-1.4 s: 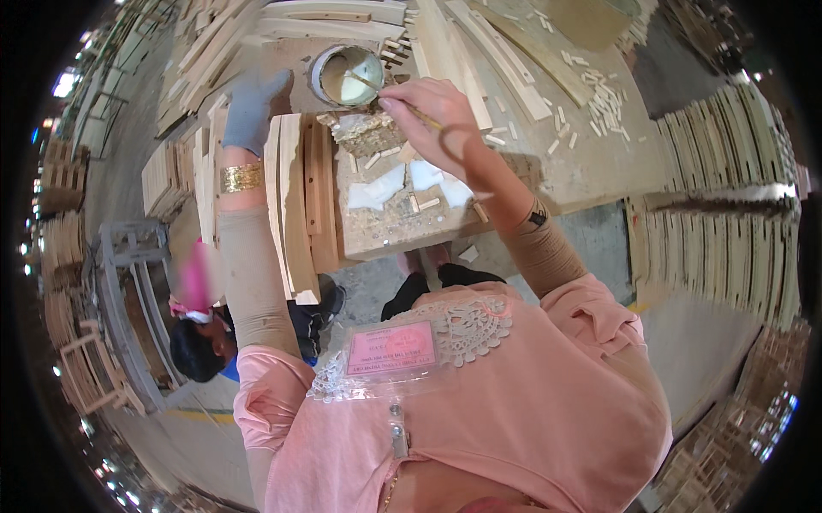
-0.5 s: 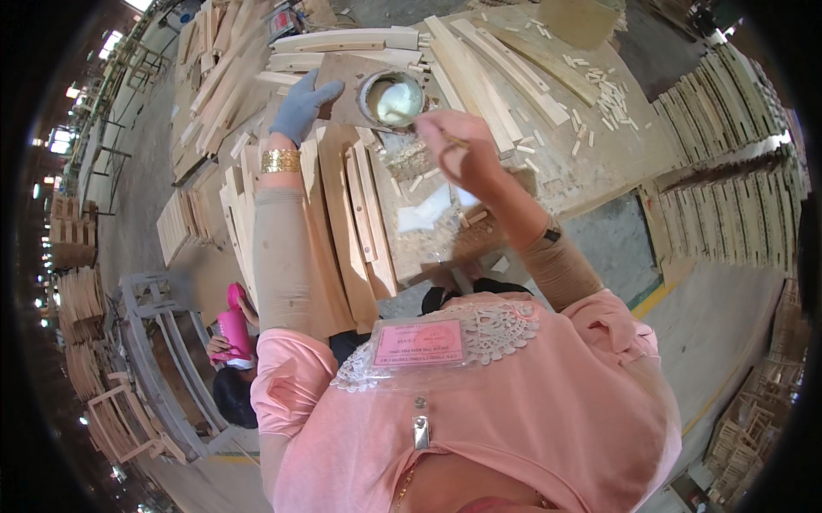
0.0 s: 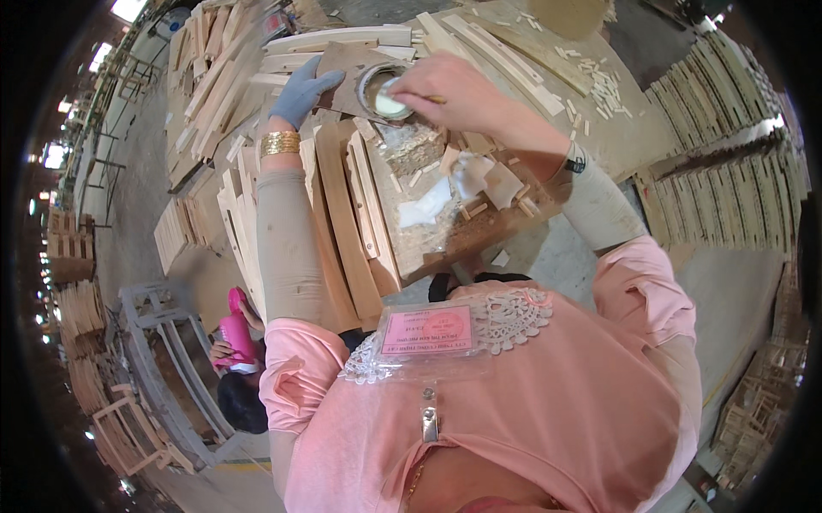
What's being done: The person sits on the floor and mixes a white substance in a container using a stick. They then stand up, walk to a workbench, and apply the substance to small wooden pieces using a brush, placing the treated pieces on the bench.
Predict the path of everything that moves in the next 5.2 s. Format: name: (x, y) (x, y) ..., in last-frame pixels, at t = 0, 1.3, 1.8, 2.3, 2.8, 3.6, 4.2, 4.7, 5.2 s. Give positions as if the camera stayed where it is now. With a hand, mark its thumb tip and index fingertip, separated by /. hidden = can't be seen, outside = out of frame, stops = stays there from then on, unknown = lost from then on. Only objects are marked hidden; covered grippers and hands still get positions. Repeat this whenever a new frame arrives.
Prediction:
thin wooden glue stick: (414, 95) (435, 113) (431, 116) (418, 124) (409, 103) (417, 125) (419, 123) (415, 127) (439, 126)
left hand: (342, 73)/(340, 71) (342, 71)/(341, 67) (341, 70)/(337, 60) (333, 74)/(330, 64) stops
right hand: (403, 95)/(401, 93) (438, 123)/(428, 120) (424, 134)/(417, 127) (413, 134)/(412, 126) (406, 103)/(400, 99) (412, 135)/(408, 126) (412, 135)/(412, 130) (412, 119)/(410, 119) (435, 114)/(432, 125)

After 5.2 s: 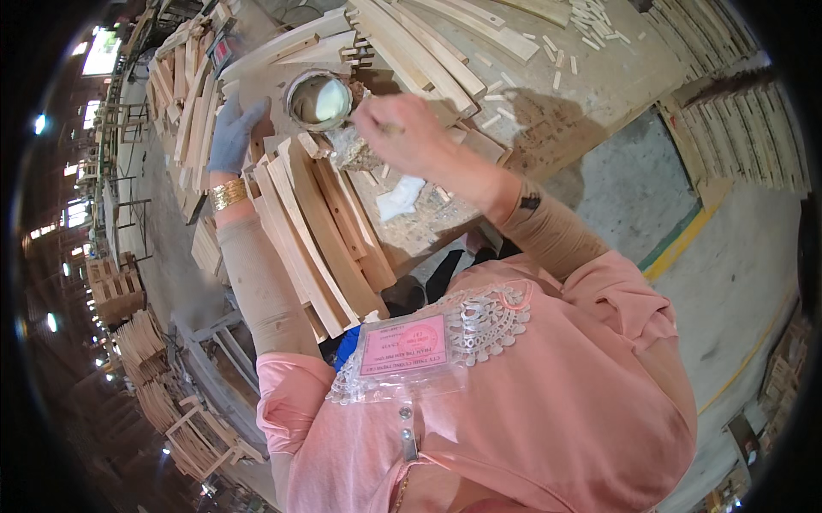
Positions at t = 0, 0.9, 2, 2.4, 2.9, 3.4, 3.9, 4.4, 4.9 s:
thin wooden glue stick: (366, 124) (346, 121) (355, 135) (374, 114) (356, 121) (348, 125) (329, 154) (363, 118) (357, 148)
left hand: (261, 99)/(260, 82) (267, 93)/(267, 80) (271, 87)/(270, 76) (274, 88)/(270, 75) (269, 91)/(267, 77) (268, 92)/(267, 78) (269, 89)/(269, 79) stops
right hand: (354, 116)/(360, 125) (346, 124)/(341, 115) (355, 132)/(350, 130) (371, 137)/(368, 135) (348, 136)/(341, 127) (342, 138)/(336, 130) (328, 140)/(327, 136) (352, 119)/(350, 116) (351, 138)/(352, 140)

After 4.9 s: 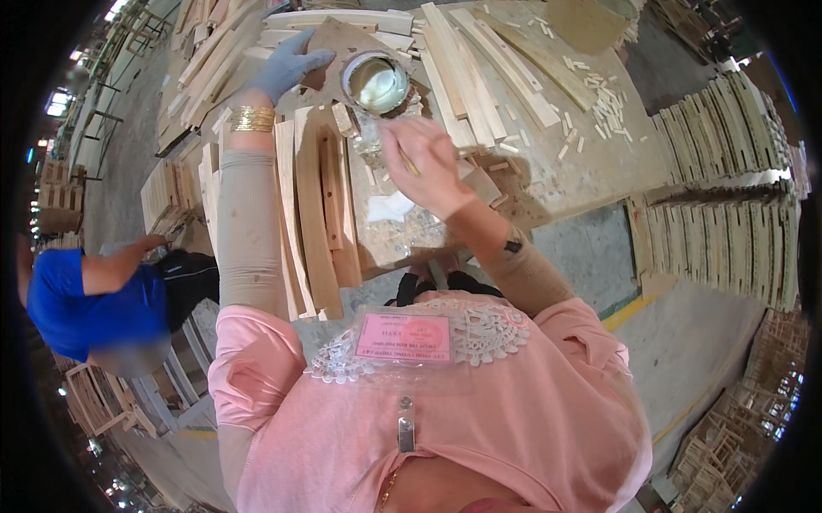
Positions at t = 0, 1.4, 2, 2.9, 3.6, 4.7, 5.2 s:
thin wooden glue stick: (393, 144) (402, 127) (398, 130) (384, 111) (380, 116) (433, 107) (386, 113)
right hand: (393, 132)/(390, 134) (396, 122)/(393, 118) (388, 119)/(384, 122) (385, 105)/(383, 102) (379, 110)/(379, 119) (417, 99)/(413, 96) (375, 115)/(373, 112)

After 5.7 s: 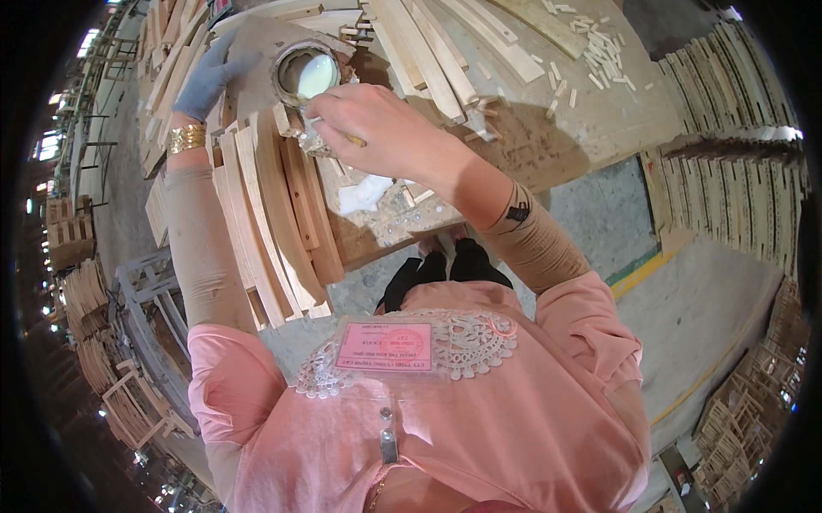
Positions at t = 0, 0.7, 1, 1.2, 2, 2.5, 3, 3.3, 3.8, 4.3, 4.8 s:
thin wooden glue stick: (330, 126) (357, 107) (334, 100) (337, 114) (275, 174) (315, 159) (330, 140) (362, 121) (375, 110) (375, 86) (359, 91)
left hand: (252, 52)/(250, 29) (251, 65)/(241, 41) (240, 68)/(235, 46) (242, 64)/(238, 43) (244, 70)/(238, 49) (244, 70)/(238, 48) (245, 68)/(241, 46) (248, 67)/(246, 43) (256, 62)/(251, 38) (258, 60)/(255, 37) (261, 60)/(258, 38)
right hand: (321, 128)/(326, 124) (349, 105)/(349, 103) (321, 109)/(322, 97) (319, 116)/(325, 110) (284, 163)/(283, 149) (299, 147)/(305, 141) (313, 139)/(310, 129) (346, 121)/(340, 114) (358, 107)/(361, 105) (370, 97)/(368, 88) (359, 94)/(368, 88)

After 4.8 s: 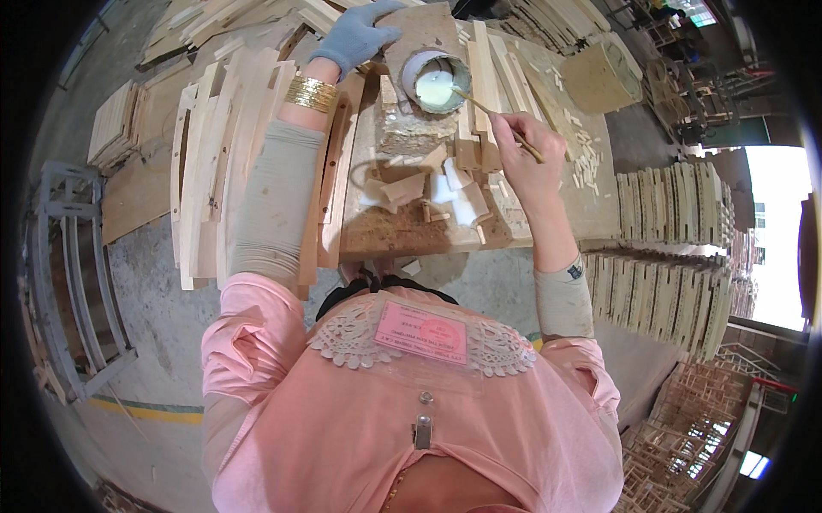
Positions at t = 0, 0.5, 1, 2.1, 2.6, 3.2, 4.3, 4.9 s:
thin wooden glue stick: (496, 119) (487, 146) (606, 162) (581, 178) (587, 198) (579, 200) (576, 198) (577, 193)
left hand: (400, 31)/(401, 12) (394, 31)/(392, 10) (397, 32)/(399, 10) (394, 43)/(383, 20) (407, 35)/(406, 13) (410, 15)/outside (408, 45)/(408, 44) (354, 37)/(339, 38)
right hand: (498, 122)/(501, 121) (502, 158)/(484, 145) (596, 155)/(594, 135) (581, 169)/(572, 157) (583, 182)/(575, 173) (573, 182)/(567, 174) (570, 187)/(563, 175) (571, 180)/(566, 167)

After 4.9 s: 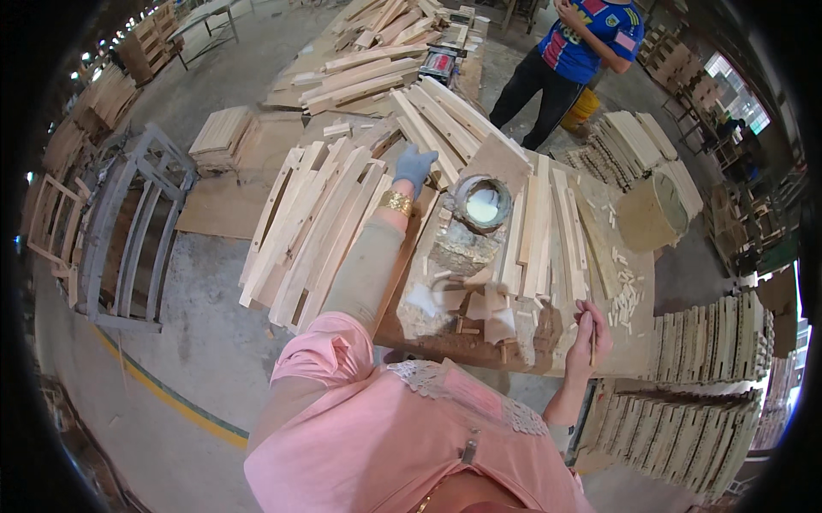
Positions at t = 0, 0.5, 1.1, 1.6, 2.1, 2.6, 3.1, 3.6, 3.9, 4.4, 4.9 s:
thin wooden glue stick: (592, 327) (593, 339) (585, 322) (576, 331) (566, 333) (558, 337) (558, 336) (543, 323) (514, 291) (495, 297) (458, 320)
left hand: (436, 154)/(425, 151) (441, 146)/(440, 148) (452, 143)/(441, 119) (455, 138)/(455, 134) (453, 140)/(452, 137) (457, 144)/(458, 137) (443, 137)/(437, 119) (261, 213)/(248, 195) outside unknown
right hand: (588, 314)/(586, 302) (590, 328)/(590, 317) (581, 321)/(580, 310) (571, 326)/(571, 315) (561, 323)/(561, 313) (551, 330)/(552, 319) (556, 328)/(556, 312) (533, 314)/(527, 297) (511, 315)/(501, 303) (490, 329)/(482, 319) (443, 349)/(438, 342)

